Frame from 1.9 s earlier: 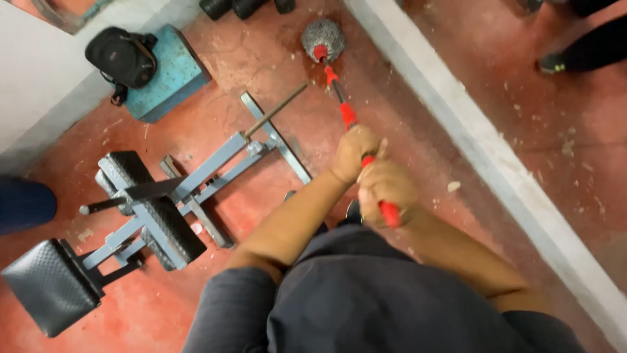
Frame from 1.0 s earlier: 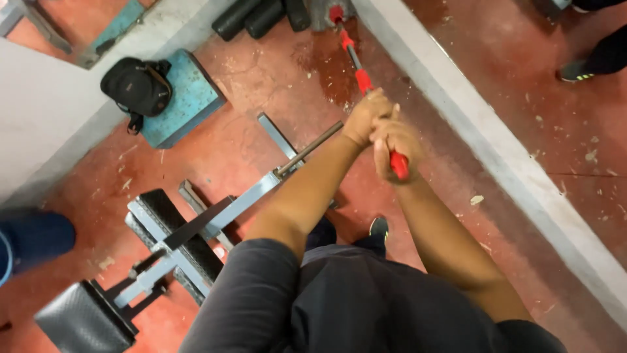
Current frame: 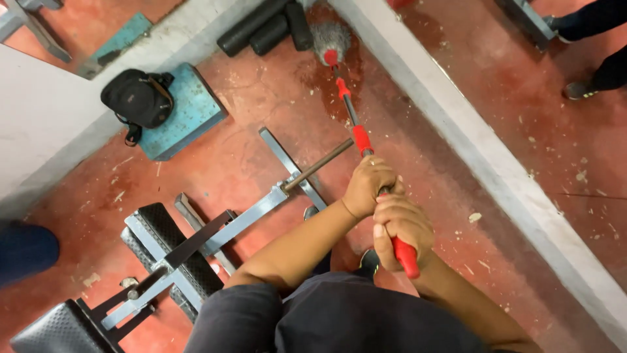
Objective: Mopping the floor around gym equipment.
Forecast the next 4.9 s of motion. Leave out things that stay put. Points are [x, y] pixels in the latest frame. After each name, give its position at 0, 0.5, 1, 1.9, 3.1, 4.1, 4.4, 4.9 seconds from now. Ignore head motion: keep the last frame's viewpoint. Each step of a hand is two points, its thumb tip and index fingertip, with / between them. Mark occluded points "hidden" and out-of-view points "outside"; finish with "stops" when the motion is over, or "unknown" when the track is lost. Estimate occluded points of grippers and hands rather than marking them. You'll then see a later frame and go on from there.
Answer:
red-handled mop with grey head: [362, 138] [369, 116] [406, 180] [426, 97] [291, 121] [278, 116] [299, 133] [294, 153]
left hand: [405, 181]/[388, 192] [400, 144]/[393, 147] [455, 211]/[447, 216] [468, 104]/[455, 99] [327, 138]/[321, 145] [336, 126]/[322, 139] [344, 155]/[334, 168] [333, 183]/[324, 191]
right hand: [372, 223]/[384, 239] [379, 173]/[390, 181] [471, 267]/[472, 273] [493, 87]/[499, 106] [323, 182]/[333, 179] [306, 179]/[314, 174] [308, 197]/[326, 207] [295, 244]/[309, 245]

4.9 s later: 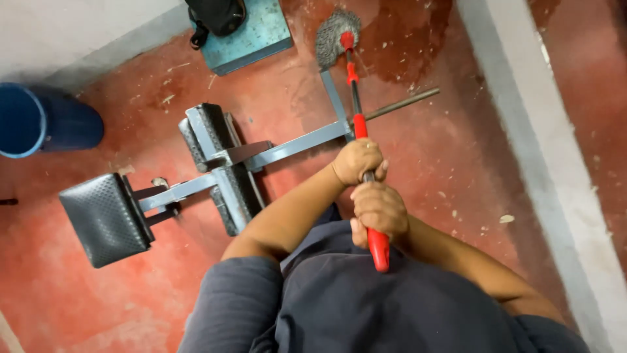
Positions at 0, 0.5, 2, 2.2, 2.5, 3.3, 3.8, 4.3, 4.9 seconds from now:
red-handled mop with grey head: [360, 126] [356, 123] [357, 124] [370, 148] [365, 158] [350, 132] [368, 112] [358, 116] [425, 133]
left hand: [387, 164]/[373, 170] [387, 163]/[369, 170] [375, 163]/[365, 168] [401, 194]/[379, 204] [390, 205]/[373, 208] [361, 181]/[350, 183] [383, 151]/[368, 157] [361, 159]/[350, 161] [461, 160]/[452, 159]
right hand: [349, 218]/[359, 222] [342, 237]/[350, 242] [356, 208]/[353, 207] [347, 255]/[355, 263] [350, 257]/[347, 259] [320, 218]/[323, 227] [347, 184]/[347, 196] [323, 193]/[329, 195] [464, 179]/[467, 213]

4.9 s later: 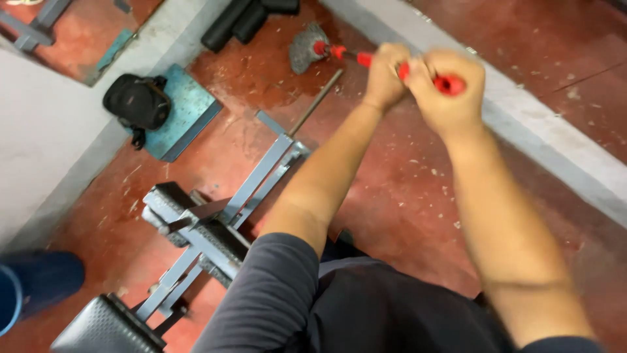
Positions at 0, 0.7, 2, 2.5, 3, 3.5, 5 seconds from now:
red-handled mop with grey head: [364, 60] [387, 121] [396, 138] [345, 135] [324, 204] [326, 197] [335, 210]
left hand: [415, 65]/[408, 70] [404, 167]/[402, 165] [421, 175]/[403, 190] [367, 186]/[353, 177] [357, 241]/[344, 255] [360, 237]/[347, 246] [383, 254]/[362, 251]
right hand: [414, 68]/[436, 93] [397, 183]/[399, 184] [412, 219]/[412, 231] [339, 207]/[346, 215] [312, 332]/[318, 336] [318, 309]/[324, 305] [357, 313]/[353, 298]

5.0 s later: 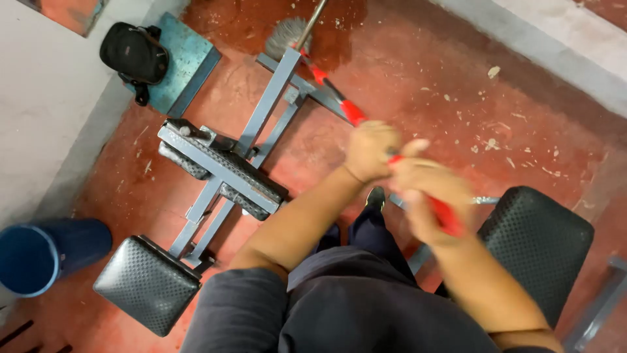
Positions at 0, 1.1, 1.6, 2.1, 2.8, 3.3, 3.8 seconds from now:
red-handled mop with grey head: [353, 113] [334, 144] [345, 81] [349, 75] [333, 75] [329, 72] [321, 105]
left hand: [415, 145]/[393, 152] [365, 202]/[346, 194] [361, 141]/[351, 128] [359, 132]/[352, 135] [346, 124]/[341, 126] [345, 134]/[338, 136] [329, 158]/[326, 156]
right hand: [400, 192]/[393, 184] [300, 266]/[319, 266] [316, 148]/[326, 162] [322, 126]/[333, 142] [318, 123]/[328, 137] [298, 140]/[311, 164] [281, 165]/[282, 179]

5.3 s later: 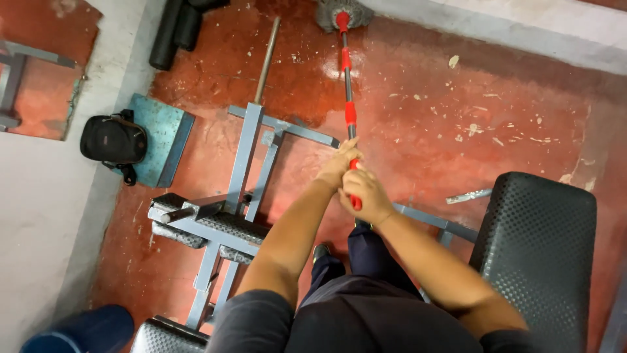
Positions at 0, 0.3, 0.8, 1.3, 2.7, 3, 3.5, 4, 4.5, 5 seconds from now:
red-handled mop with grey head: [350, 113] [352, 136] [353, 134] [358, 112] [384, 123] [356, 94] [356, 129] [316, 104] [305, 111] [318, 91]
left hand: [355, 163]/[358, 156] [380, 200]/[371, 198] [377, 179]/[366, 185] [388, 157]/[376, 157] [437, 143]/[429, 148] [409, 120]/[403, 122] [439, 120]/[431, 119] [381, 113]/[374, 120] [357, 117]/[357, 124] [386, 113]/[381, 118]
right hand: [337, 189]/[350, 195] [330, 226]/[353, 243] [338, 215]/[358, 223] [352, 202]/[362, 210] [466, 198]/[452, 198] [412, 146]/[414, 157] [479, 174]/[469, 187] [372, 143]/[380, 159] [332, 187]/[345, 182] [367, 156]/[378, 167]

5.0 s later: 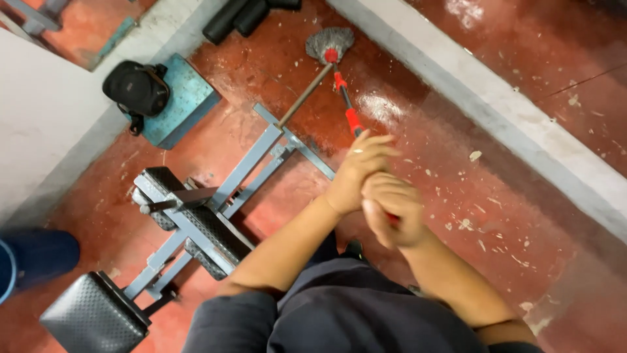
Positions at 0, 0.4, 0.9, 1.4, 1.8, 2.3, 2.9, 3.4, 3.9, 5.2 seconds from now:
red-handled mop with grey head: [353, 121] [353, 111] [342, 86] [334, 64] [319, 116] [302, 78] [263, 84] [311, 81] [374, 133] [337, 119]
left hand: [395, 174]/[388, 175] [409, 164]/[400, 163] [399, 131]/[393, 133] [377, 106]/[372, 106] [379, 146]/[378, 155] [349, 111]/[352, 127] [317, 107]/[316, 118] [361, 83]/[365, 89] [454, 176]/[446, 174] [376, 163]/[371, 165]
right hand: [364, 201]/[365, 216] [393, 183]/[389, 197] [390, 133]/[388, 163] [352, 110]/[355, 131] [351, 196]/[357, 206] [321, 141]/[335, 159] [293, 138]/[307, 151] [335, 113]/[352, 134] [449, 171]/[443, 210] [347, 187]/[355, 197]

